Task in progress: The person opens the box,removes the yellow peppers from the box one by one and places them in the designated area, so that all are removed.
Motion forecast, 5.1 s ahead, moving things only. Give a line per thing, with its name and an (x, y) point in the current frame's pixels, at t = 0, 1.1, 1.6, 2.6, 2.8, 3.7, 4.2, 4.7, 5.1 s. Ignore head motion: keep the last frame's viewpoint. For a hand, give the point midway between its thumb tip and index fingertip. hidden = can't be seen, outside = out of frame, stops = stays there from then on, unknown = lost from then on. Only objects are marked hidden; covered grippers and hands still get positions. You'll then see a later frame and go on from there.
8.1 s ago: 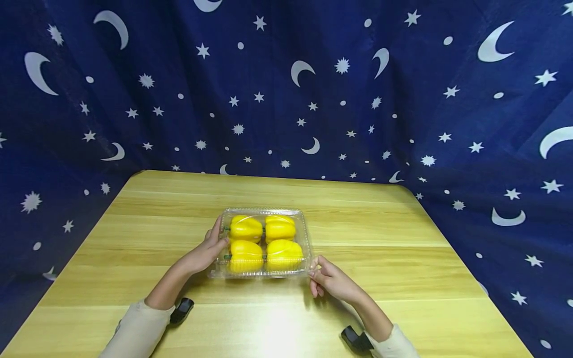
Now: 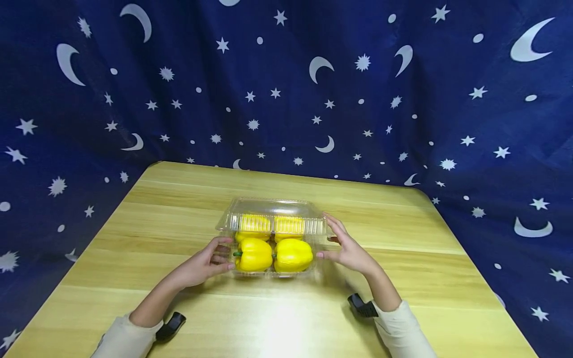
clear plastic clamshell box: (273, 236) (277, 218) (276, 215) (275, 218) (274, 220) (273, 226) stops
right hand: (325, 236) (330, 203) (324, 197) (321, 199) (320, 199) (319, 202) stops

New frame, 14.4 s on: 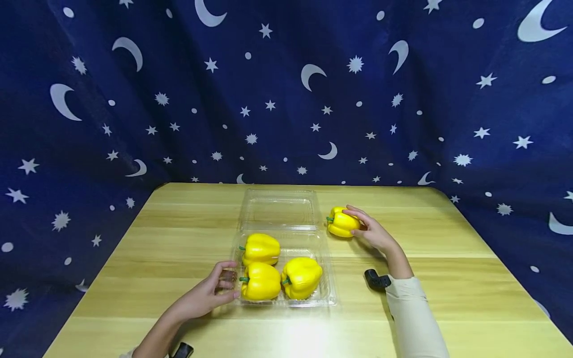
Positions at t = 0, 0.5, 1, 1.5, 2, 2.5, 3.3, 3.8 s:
yellow bell pepper: (302, 277) (302, 277) (302, 277) (302, 277) (301, 276) (300, 274) (335, 227) (366, 212)
right hand: (354, 223) (356, 221) (340, 229) (313, 264) (309, 272) (308, 269) (348, 229) (381, 213)

